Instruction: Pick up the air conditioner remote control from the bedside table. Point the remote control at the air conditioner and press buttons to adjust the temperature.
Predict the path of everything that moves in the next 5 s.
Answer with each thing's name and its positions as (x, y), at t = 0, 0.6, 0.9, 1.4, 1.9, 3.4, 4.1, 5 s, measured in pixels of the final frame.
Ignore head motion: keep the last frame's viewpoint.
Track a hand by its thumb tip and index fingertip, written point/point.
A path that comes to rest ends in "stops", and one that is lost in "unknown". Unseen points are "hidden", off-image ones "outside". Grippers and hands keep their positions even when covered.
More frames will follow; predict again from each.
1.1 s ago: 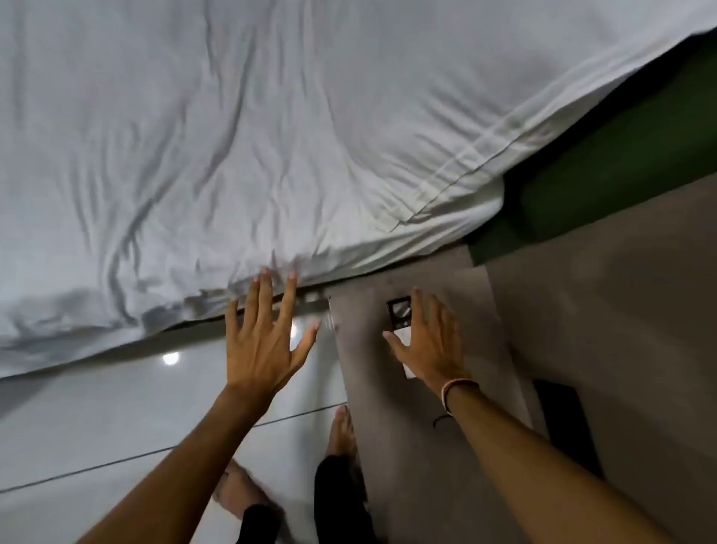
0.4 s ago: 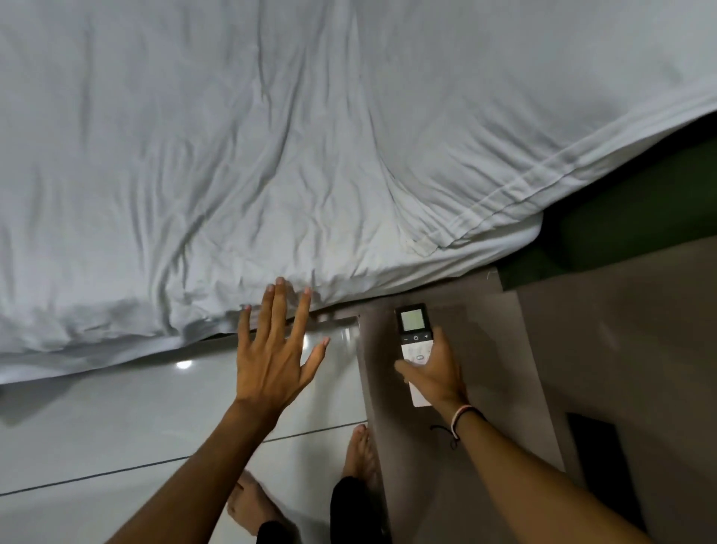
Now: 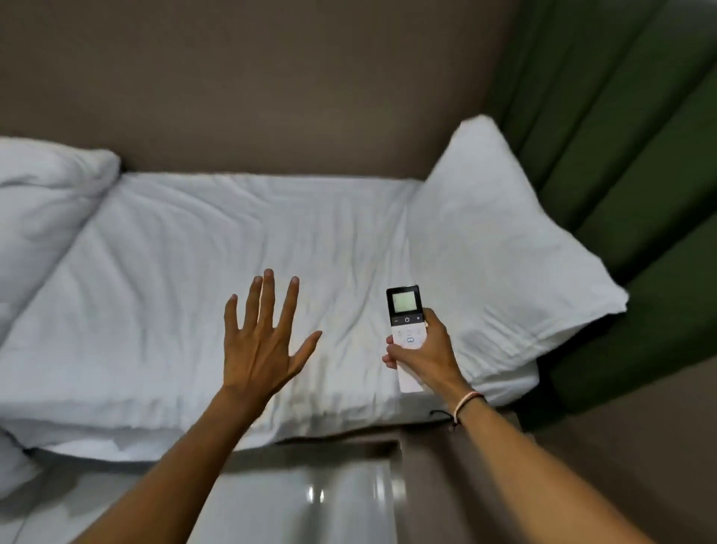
white and black remote control: (409, 338) outside hidden hidden hidden hidden hidden hidden
left hand: (314, 330)/(288, 280) outside unknown
right hand: (393, 358)/(403, 328) outside unknown

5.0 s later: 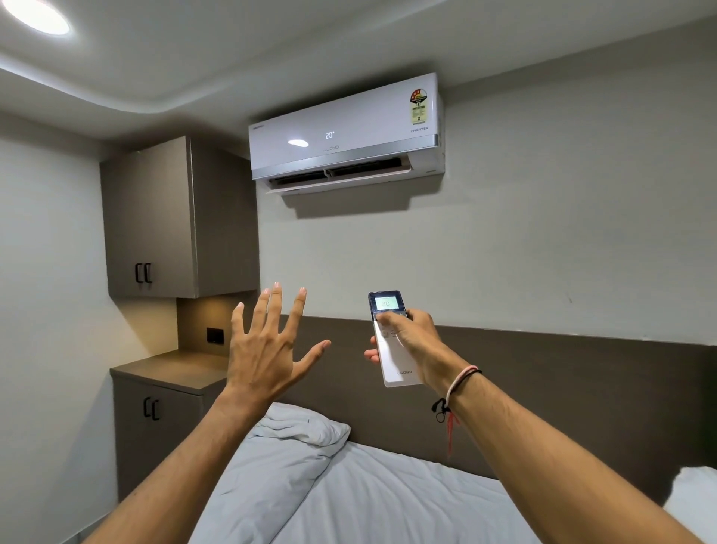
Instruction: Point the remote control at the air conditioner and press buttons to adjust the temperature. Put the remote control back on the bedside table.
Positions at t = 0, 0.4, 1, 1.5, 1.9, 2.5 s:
white and black remote control: (393, 338) (400, 344) (558, 447) outside outside outside
left hand: (325, 340)/(299, 294) (331, 344)/(306, 298) (470, 439)/(441, 387) outside outside outside
right hand: (377, 319)/(382, 320) (374, 319)/(391, 323) (531, 439)/(549, 426) outside outside outside

